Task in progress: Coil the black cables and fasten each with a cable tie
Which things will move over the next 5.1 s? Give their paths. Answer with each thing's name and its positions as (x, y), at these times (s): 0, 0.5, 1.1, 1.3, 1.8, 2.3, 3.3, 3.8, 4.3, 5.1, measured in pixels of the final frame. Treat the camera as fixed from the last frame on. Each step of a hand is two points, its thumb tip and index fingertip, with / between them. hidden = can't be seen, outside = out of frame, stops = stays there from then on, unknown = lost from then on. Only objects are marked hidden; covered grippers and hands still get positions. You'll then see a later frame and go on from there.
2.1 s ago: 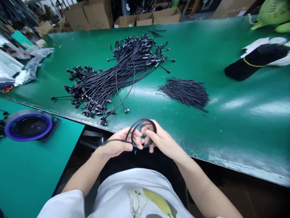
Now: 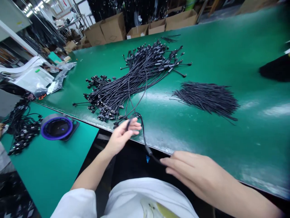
black cable with angled connectors: (141, 127) (147, 140) (154, 148) (149, 142) (153, 147) (156, 146) (163, 157) (150, 135) (137, 127) (166, 146)
left hand: (133, 130)/(135, 120) (139, 129)/(140, 141) (154, 144)/(153, 148) (144, 134)/(146, 141) (158, 150)/(155, 153) (155, 153)/(152, 154) (161, 158)/(167, 174) (157, 136)/(156, 140) (140, 121)/(142, 126) (167, 146)/(167, 149)
right hand: (170, 165)/(162, 162) (149, 128)/(147, 133) (157, 134)/(155, 142) (152, 135)/(150, 137) (156, 138)/(147, 136) (163, 136)/(153, 130) (168, 125)/(155, 133) (167, 131)/(163, 125) (147, 139)/(142, 140) (162, 123)/(165, 132)

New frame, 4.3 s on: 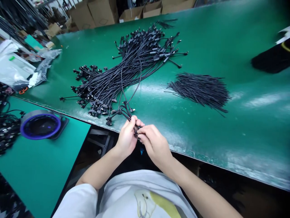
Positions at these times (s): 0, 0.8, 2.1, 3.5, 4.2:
black cable with angled connectors: (131, 121) (161, 141) (163, 133) (159, 154) hidden
left hand: (134, 115)/(136, 120) (162, 140)/(162, 143) (167, 137)/(163, 141) (169, 149)/(167, 163) (168, 145)/(163, 151)
right hand: (141, 133)/(137, 134) (158, 117)/(160, 125) (162, 128)/(158, 118) (172, 154)/(166, 154) (178, 147)/(176, 143)

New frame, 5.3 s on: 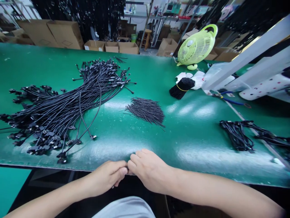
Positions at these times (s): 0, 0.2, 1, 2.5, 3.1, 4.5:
black cable with angled connectors: (127, 170) (124, 169) (106, 146) hidden (104, 153) (133, 148)
left hand: (127, 168)/(122, 179) (128, 166)/(124, 179) (105, 146)/(114, 141) (117, 178)/(111, 182) (95, 149)/(110, 152) (131, 155)/(133, 148)
right hand: (133, 169)/(134, 171) (130, 173)/(133, 171) (117, 144)/(116, 144) (109, 174)/(119, 174) (110, 150)/(112, 158) (139, 142)/(133, 134)

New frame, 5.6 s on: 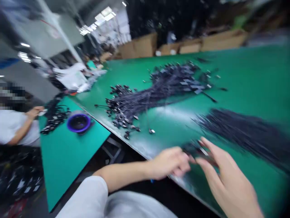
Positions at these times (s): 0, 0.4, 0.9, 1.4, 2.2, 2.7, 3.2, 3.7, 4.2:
black cable with angled connectors: (191, 150) (181, 150) (179, 145) (181, 142) (177, 129) (175, 129) (169, 137) (173, 145) (180, 140)
left hand: (190, 157)/(189, 164) (184, 158)/(183, 158) (176, 149)/(179, 138) (176, 144)/(183, 133) (173, 133)/(174, 128) (167, 127)/(175, 127) (167, 129)/(166, 131) (173, 138)/(169, 143) (175, 146)/(177, 137)
right hand: (199, 157)/(194, 142) (183, 152)/(187, 145) (189, 153)/(185, 155) (189, 145)/(189, 157) (176, 136)/(175, 138) (173, 133)/(169, 137) (174, 137)/(169, 144) (175, 143)/(178, 133) (186, 145)/(189, 132)

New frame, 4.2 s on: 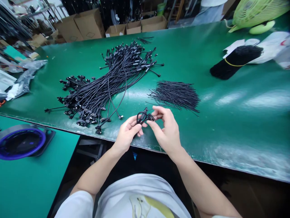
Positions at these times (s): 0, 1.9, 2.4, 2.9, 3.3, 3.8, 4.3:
black cable with angled connectors: (126, 84) (120, 96) (89, 111) (104, 107) (123, 124) (121, 133) (133, 125)
left hand: (142, 124)/(142, 116) (118, 117)/(122, 113) (49, 155)/(63, 154) (85, 123)/(92, 125) (94, 138)/(103, 140) (114, 128)/(121, 123) (125, 129)/(132, 140)
right hand: (149, 121)/(149, 108) (216, 106)/(216, 93) unknown

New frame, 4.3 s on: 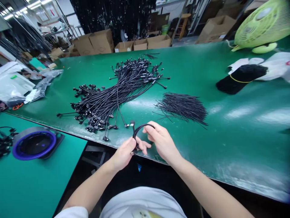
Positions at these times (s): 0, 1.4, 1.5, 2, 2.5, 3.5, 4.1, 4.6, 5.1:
black cable with angled connectors: (141, 134) (163, 146) (155, 148) (155, 156) (150, 139) (157, 140) (155, 137) (150, 130) (145, 124)
black twist tie: hidden hidden hidden hidden hidden (185, 118) (151, 140) (151, 137) (152, 135)
left hand: (135, 137)/(141, 149) (158, 153)/(153, 164) (153, 150)/(148, 162) (155, 158)/(150, 164) (151, 140)/(150, 148) (156, 145)/(159, 140) (154, 142)/(158, 137) (153, 147)/(155, 149) (149, 136)/(150, 128)
right hand: (144, 126)/(144, 134) (162, 130)/(157, 125) (162, 139)/(161, 126) (159, 160)/(160, 160) (201, 103)/(198, 104) (190, 118)/(187, 119) (159, 148)/(154, 148) unknown

